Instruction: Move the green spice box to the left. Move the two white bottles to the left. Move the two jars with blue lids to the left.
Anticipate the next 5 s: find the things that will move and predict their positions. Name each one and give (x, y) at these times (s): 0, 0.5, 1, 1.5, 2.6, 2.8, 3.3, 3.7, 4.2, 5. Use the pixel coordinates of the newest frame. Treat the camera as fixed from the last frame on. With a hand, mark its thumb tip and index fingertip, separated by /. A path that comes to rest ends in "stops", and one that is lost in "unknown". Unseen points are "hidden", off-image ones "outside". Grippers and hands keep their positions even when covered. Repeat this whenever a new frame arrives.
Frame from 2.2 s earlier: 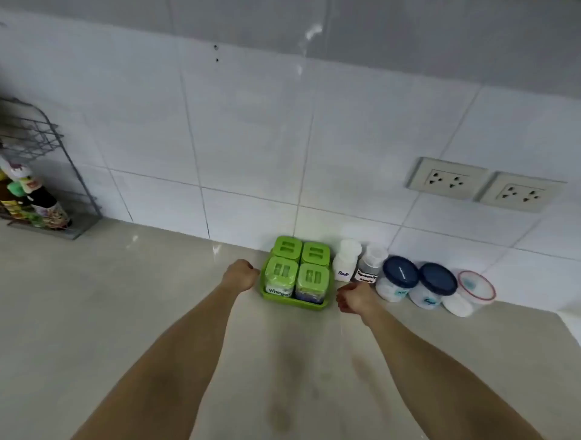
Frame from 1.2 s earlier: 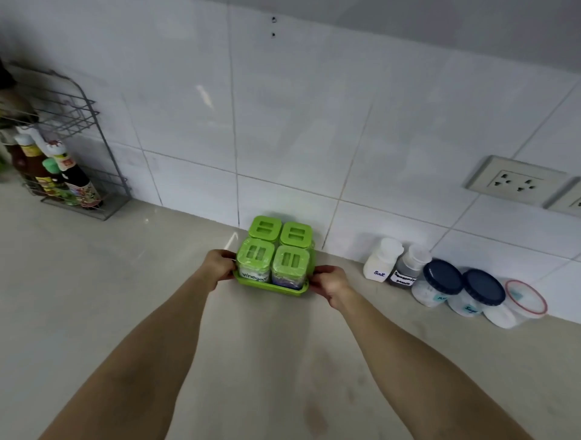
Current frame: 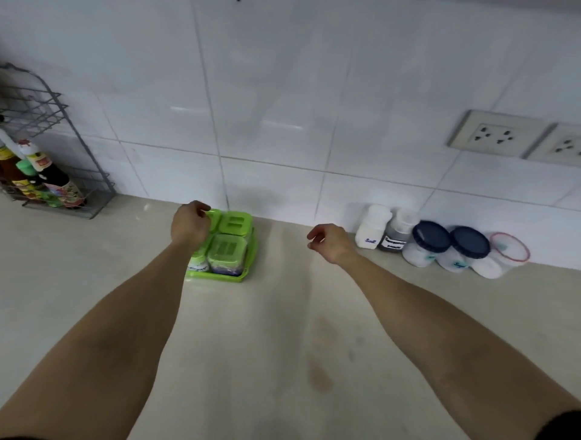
white salt bottle: (373, 227) (373, 227) (380, 231) (315, 266) (181, 273) stops
white bottle with dark contents: (399, 230) (399, 230) (404, 234) (360, 263) (215, 278) stops
left hand: (200, 217)/(208, 210) (372, 222)/(367, 200) (384, 227)/(379, 208) (316, 264)/(313, 238) (173, 273)/(180, 247) (173, 276)/(182, 248) (228, 256)/(238, 223) (364, 268)/(363, 239) (437, 254)/(419, 223) (439, 262)/(421, 227)
right hand: (310, 245)/(309, 240) (409, 229)/(417, 209) (408, 234)/(411, 214) (355, 262)/(359, 240) (202, 281)/(216, 254) (203, 282)/(217, 253) (276, 277)/(283, 250) (432, 285)/(439, 262) (475, 265)/(488, 242) (461, 265)/(478, 237)

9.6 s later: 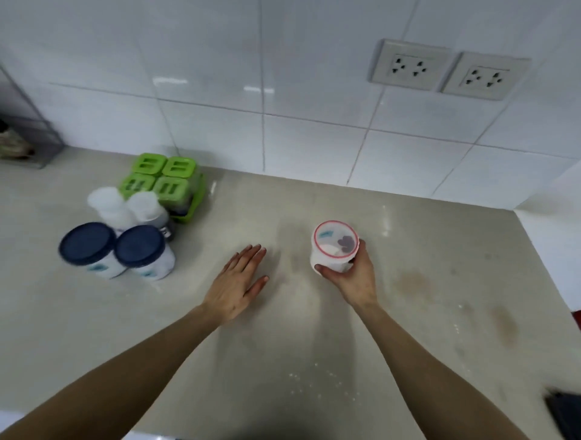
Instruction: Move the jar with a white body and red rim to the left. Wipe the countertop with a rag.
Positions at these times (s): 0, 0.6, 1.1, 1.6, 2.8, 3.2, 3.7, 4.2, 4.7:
white jar with red rim: (333, 247) (135, 304) (106, 297) (111, 294) hidden hidden hidden (105, 293) (105, 293)
dark folded rag: (565, 413) hidden hidden hidden (559, 406) (557, 426) (560, 421) (426, 334) (262, 309)
left hand: (267, 276)/(263, 249) (67, 332)/(76, 298) (66, 328)/(67, 295) (59, 332)/(64, 298) (518, 400)/(500, 372) outside/(561, 390) (570, 410)/(562, 398) (422, 326)/(420, 321) (241, 298)/(240, 287)
right hand: (316, 268)/(342, 242) (110, 343)/(150, 292) (74, 331)/(123, 284) (83, 335)/(128, 288) outside outside outside (466, 356)/(468, 347) (272, 330)/(280, 326)

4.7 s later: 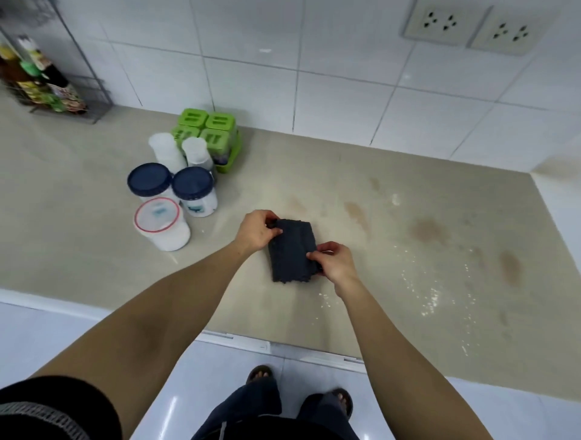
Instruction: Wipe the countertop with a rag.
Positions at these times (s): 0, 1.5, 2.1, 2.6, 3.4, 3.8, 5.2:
dark folded rag: (292, 249) (281, 234) (268, 248) (302, 252) (271, 292) (412, 314) (380, 255)
left hand: (279, 231)/(278, 223) (237, 232)/(232, 209) (234, 232)/(231, 209) (226, 268)/(225, 241) (224, 269)/(224, 242) (283, 269)/(281, 241) (300, 235)/(291, 211)
right hand: (306, 255)/(314, 252) (269, 239)/(273, 217) (254, 254)/(262, 230) (280, 257)/(296, 235) (260, 300)/(273, 273) (393, 310)/(412, 292) (374, 256)/(375, 234)

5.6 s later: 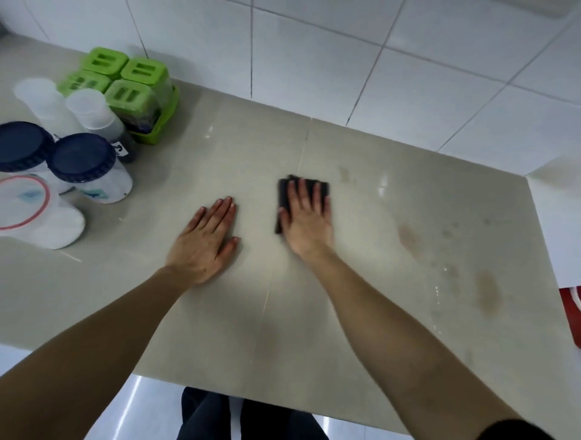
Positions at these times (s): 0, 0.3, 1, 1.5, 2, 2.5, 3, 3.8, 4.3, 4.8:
dark folded rag: (302, 205) (354, 246) (278, 211) (293, 187) (380, 175) (246, 151) (310, 171) (410, 365) (495, 310) (494, 356)
left hand: (234, 235)/(230, 201) (223, 203)/(214, 173) (224, 202)/(214, 172) (224, 202)/(213, 172) (225, 202)/(213, 172) (224, 202)/(213, 172) (223, 203)/(212, 173) (339, 293)/(332, 255) (361, 303)/(352, 265) (362, 303)/(352, 265)
right hand: (283, 214)/(293, 187) (339, 253)/(344, 224) (276, 223)/(273, 195) (279, 194)/(283, 169) (360, 171)/(373, 154) (233, 157)/(235, 134) (286, 176)/(297, 155) (399, 369)/(412, 335) (474, 306)/(495, 286) (480, 353)/(483, 321)

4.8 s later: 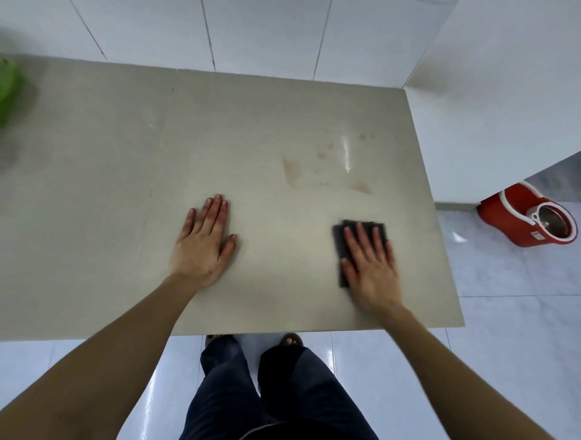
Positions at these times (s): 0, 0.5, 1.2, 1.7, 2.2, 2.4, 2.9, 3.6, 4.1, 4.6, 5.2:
dark folded rag: (360, 252) (276, 240) (291, 151) (366, 171) (318, 206) (388, 175) (277, 126) (339, 154) (420, 270) (365, 267) (374, 232)
left hand: (232, 234)/(221, 201) (228, 215)/(217, 185) (225, 193)/(211, 165) (224, 194)/(210, 166) (227, 183)/(215, 156) (237, 177)/(223, 150) (237, 175)/(223, 148) (236, 177)/(223, 149) (279, 262)/(269, 226) (282, 267)/(270, 232) (275, 267)/(262, 229)
right hand: (347, 253)/(352, 225) (263, 252)/(262, 221) (271, 162)/(276, 138) (351, 175)/(363, 154) (312, 213)/(313, 187) (374, 175)/(382, 154) (263, 133)/(266, 110) (317, 165)/(327, 142) (402, 273)/(411, 247) (355, 278)/(359, 247) (349, 237)/(359, 210)

